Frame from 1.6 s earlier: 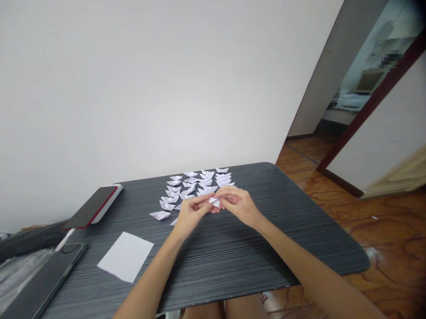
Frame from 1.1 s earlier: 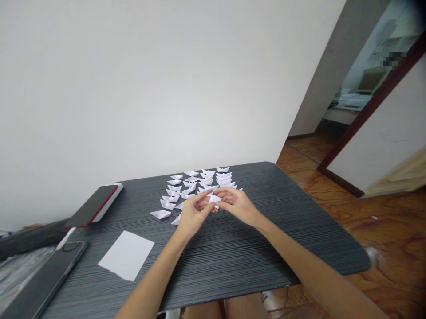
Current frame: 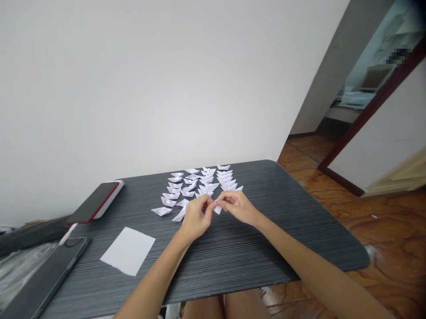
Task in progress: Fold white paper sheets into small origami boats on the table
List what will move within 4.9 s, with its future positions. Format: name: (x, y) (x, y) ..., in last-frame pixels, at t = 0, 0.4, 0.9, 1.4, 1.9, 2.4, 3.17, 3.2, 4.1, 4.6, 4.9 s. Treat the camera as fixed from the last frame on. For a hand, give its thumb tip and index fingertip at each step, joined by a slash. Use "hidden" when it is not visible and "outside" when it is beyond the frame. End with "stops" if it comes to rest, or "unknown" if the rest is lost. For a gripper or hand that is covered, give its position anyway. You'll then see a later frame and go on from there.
white origami paper boat: (216, 206) (215, 202) (214, 202) (215, 201) (215, 201) (214, 197) (210, 198) (210, 198) (215, 195) stops
left hand: (217, 203)/(214, 211) (222, 204)/(217, 213) (219, 204)/(222, 207) (214, 203)/(217, 198) (215, 203)/(216, 200) (208, 198)/(210, 196) (204, 194)/(204, 195) (204, 194)/(204, 195) (217, 205)/(218, 200) (216, 201)/(213, 190) (217, 200)/(217, 200)
right hand: (216, 202)/(217, 208) (216, 199)/(217, 205) (217, 198)/(215, 203) (218, 197)/(218, 208) (218, 199)/(217, 206) (223, 193)/(215, 193) (222, 203)/(212, 201) (222, 203)/(212, 201) (223, 201)/(216, 202) (221, 197)/(218, 189) (219, 198)/(216, 190)

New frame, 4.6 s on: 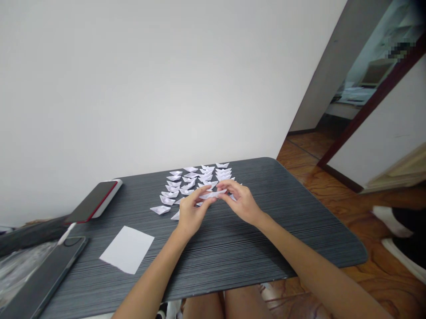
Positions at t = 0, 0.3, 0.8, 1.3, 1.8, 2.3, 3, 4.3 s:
white origami paper boat: (212, 195) (212, 195) (214, 196) (212, 201) (213, 195) (209, 196) (154, 180) (157, 181)
white paper sheet: (127, 250) (127, 250) (127, 250) (127, 250) (127, 250) (127, 250) (125, 251) (187, 189)
left hand: (214, 199)/(211, 188) (216, 198)/(215, 198) (215, 199)/(216, 202) (215, 200)/(212, 211) (206, 196)/(208, 200) (201, 194)/(205, 198) (138, 270)/(143, 235) (182, 193)/(186, 194)
right hand: (219, 195)/(217, 187) (217, 196)/(215, 188) (216, 196)/(217, 197) (214, 198)/(216, 202) (218, 191)/(218, 194) (222, 196)/(216, 197) (163, 175)/(164, 178) (188, 182)/(184, 177)

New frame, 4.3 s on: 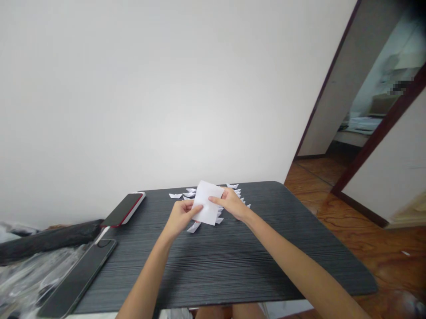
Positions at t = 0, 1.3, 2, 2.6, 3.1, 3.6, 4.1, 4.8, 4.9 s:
white paper sheet: (208, 203) (231, 208) (234, 211) (235, 212) (234, 211) (235, 211) (232, 210) stops
left hand: (205, 206)/(207, 208) (228, 204)/(228, 201) (229, 204)/(229, 202) (230, 204)/(230, 205) (229, 202)/(229, 204) stops
right hand: (209, 198)/(205, 193) (236, 201)/(236, 199) (236, 201)/(236, 201) (237, 201)/(237, 201) (235, 202)/(234, 203) (237, 200)/(238, 205) (235, 208)/(233, 212) stops

